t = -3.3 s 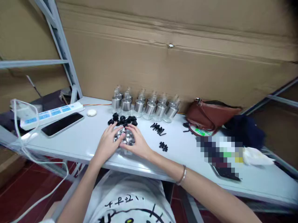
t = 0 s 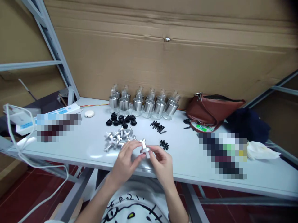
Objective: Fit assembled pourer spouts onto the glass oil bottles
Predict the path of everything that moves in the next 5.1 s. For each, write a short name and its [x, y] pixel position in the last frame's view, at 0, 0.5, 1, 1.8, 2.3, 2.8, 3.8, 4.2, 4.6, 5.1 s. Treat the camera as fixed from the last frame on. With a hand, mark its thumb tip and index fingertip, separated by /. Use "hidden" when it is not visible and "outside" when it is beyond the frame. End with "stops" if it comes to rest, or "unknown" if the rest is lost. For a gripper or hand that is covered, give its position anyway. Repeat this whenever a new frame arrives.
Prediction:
silver pourer spout: [145, 148] [144, 149] [145, 150] [146, 151] [145, 150] [146, 151] [149, 150] [151, 153] [151, 150] [150, 146]
small black spout tip: hidden hidden hidden [162, 146] [154, 145] [154, 148] [155, 143] [155, 144] [155, 143] [156, 140]
left hand: [143, 153]/[143, 146] [144, 156]/[145, 148] [146, 156]/[146, 148] [146, 158]/[147, 149] [141, 156]/[148, 146] [139, 156]/[148, 147] [145, 157]/[149, 148] [147, 160]/[150, 153] [150, 163]/[150, 149] [111, 111]/[113, 111]
right hand: [147, 150]/[144, 149] [164, 149]/[160, 147] [167, 149]/[164, 148] [162, 147]/[160, 145] [157, 147]/[153, 146] [156, 146]/[152, 147] [155, 140]/[146, 145] [154, 143]/[148, 150] [158, 141]/[150, 147] [157, 139]/[152, 136]

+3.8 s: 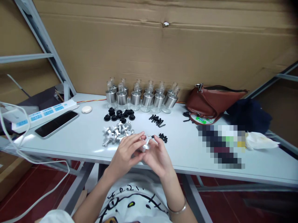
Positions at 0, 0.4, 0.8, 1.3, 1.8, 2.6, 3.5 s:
black round stopper: hidden hidden hidden [111, 110] [111, 109] [138, 140] [138, 142]
left hand: [143, 151]/[147, 142] [145, 154]/[148, 147] [148, 157]/[148, 143] [107, 106]/[110, 106] [111, 111]/[113, 110] [136, 143]/[137, 136] [137, 145]/[137, 140]
right hand: [152, 134]/[143, 140] [152, 137]/[146, 144] [155, 135]/[148, 141] [155, 133]/[150, 130] [150, 137]/[152, 135] [152, 144]/[151, 142] [142, 149]/[144, 144]

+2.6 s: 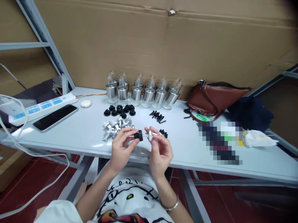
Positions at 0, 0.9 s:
right hand: [153, 139]/[152, 137] [143, 144]/[145, 139]

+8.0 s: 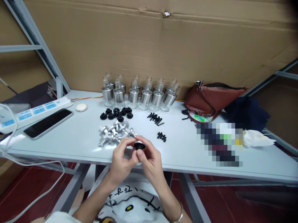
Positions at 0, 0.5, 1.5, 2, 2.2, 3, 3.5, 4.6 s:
black round stopper: [139, 146] [141, 147] [137, 149] [138, 150] [138, 151] [136, 152] stops
black spout lever: [161, 124] [161, 124] [173, 132] [178, 134] [182, 139] [144, 140] stops
left hand: [135, 149]/[137, 142] [140, 151]/[141, 138] [137, 152]/[144, 147] [140, 150]/[143, 146] [140, 151]/[135, 136] [137, 155]/[135, 131] [136, 155]/[135, 131] [137, 156]/[136, 133]
right hand: [136, 149]/[134, 138] [144, 147]/[142, 143] [161, 129]/[158, 123] [180, 137]/[176, 135] [185, 142]/[182, 141] [149, 142]/[146, 140] [150, 143]/[150, 142] [149, 145]/[145, 146]

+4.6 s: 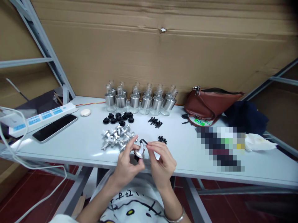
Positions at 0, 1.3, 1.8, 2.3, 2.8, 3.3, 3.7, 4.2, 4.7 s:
small black spout tip: [141, 142] [139, 139] [139, 140] [139, 141] [136, 140] [136, 141] [136, 141] [134, 141] [134, 139]
black spout lever: [144, 142] [145, 137] [143, 140] [142, 142] [140, 142] [140, 143] [140, 144] [137, 143] [137, 141]
right hand: [150, 147]/[146, 148] [149, 143]/[148, 146] [147, 145]/[145, 148] [145, 148]/[145, 150] [139, 152]/[143, 148] [142, 153]/[142, 152] [144, 150]/[142, 153] [141, 151]/[139, 153] [140, 152]/[140, 144]

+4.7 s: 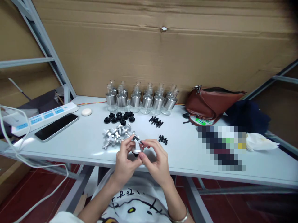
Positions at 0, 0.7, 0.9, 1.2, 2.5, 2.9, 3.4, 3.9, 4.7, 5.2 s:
silver pourer spout: [137, 148] [139, 148] [140, 148] [141, 149] [148, 128] [188, 81] [205, 73] [160, 122] [152, 127] [152, 131]
small black spout tip: [135, 139] [135, 141] [135, 140] [137, 141] [146, 120] [191, 76] [214, 64] [166, 113] [158, 115] [160, 124]
black round stopper: [136, 154] hidden hidden hidden [149, 134] [185, 84] [200, 77] [158, 127] [151, 132] [151, 137]
black spout lever: [138, 140] [137, 139] [137, 139] [139, 141] [145, 119] [192, 74] [216, 61] [168, 110] [160, 113] [162, 123]
glass oil bottle with steel sleeve: [170, 103] [170, 103] [170, 103] [170, 103] [170, 103] [170, 103] [178, 96] [147, 149] stops
left hand: [141, 152]/[134, 135] [143, 154]/[132, 132] [144, 153]/[134, 134] [144, 155]/[136, 138] [139, 150]/[139, 139] [137, 150]/[141, 143] [138, 152]/[131, 137] [151, 161]/[141, 140] [150, 160]/[144, 139] [148, 160]/[144, 139]
right hand: [141, 151]/[141, 143] [139, 152]/[140, 147] [140, 152]/[140, 148] [140, 152]/[142, 145] [151, 133]/[148, 127] [177, 88]/[185, 79] [182, 85]/[202, 68] [149, 140]/[159, 121] [149, 139]/[152, 127] [146, 139]/[149, 135]

